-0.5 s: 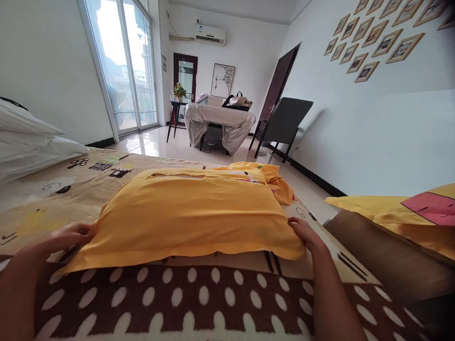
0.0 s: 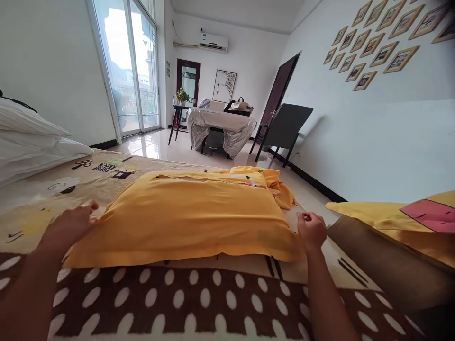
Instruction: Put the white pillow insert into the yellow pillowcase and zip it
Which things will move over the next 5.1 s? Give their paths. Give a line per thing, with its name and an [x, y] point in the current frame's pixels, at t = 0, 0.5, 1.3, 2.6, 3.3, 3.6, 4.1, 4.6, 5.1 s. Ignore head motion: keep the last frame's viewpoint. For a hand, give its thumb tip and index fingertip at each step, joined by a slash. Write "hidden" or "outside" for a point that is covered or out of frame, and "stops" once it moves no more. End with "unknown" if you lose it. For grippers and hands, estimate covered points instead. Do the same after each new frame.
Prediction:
pillow in yellow pillowcase: [191, 218] [195, 216] [200, 210] [196, 215] [197, 215] [198, 219] [199, 219] stops
left hand: [103, 218]/[101, 214] [150, 215]/[150, 214] [145, 201]/[146, 202] [155, 208]/[156, 206] [149, 203]/[153, 205] [150, 206]/[150, 211] [130, 239]/[148, 236] unknown
right hand: [300, 214]/[298, 214] [265, 220]/[265, 218] [267, 208]/[267, 209] [256, 220]/[253, 212] [257, 223]/[255, 223] [264, 222]/[267, 228] [276, 211]/[276, 206] [295, 220]/[291, 228] [275, 229]/[274, 220]

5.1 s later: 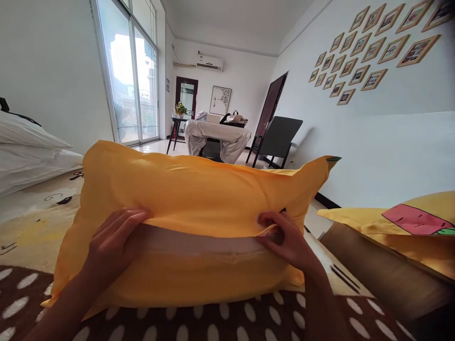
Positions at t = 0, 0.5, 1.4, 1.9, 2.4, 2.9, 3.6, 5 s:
left hand: [139, 224]/[152, 219] [163, 244]/[158, 230] [160, 236]/[159, 228] [160, 236]/[159, 229] [161, 235]/[158, 229] [160, 235]/[158, 230] [160, 236]/[158, 231] [161, 231]/[158, 233]
right hand: [263, 234]/[262, 226] [253, 232]/[257, 225] [255, 231]/[258, 225] [255, 230]/[258, 225] [255, 231]/[258, 225] [255, 230]/[258, 225] [254, 230]/[258, 225] [267, 251]/[262, 244]

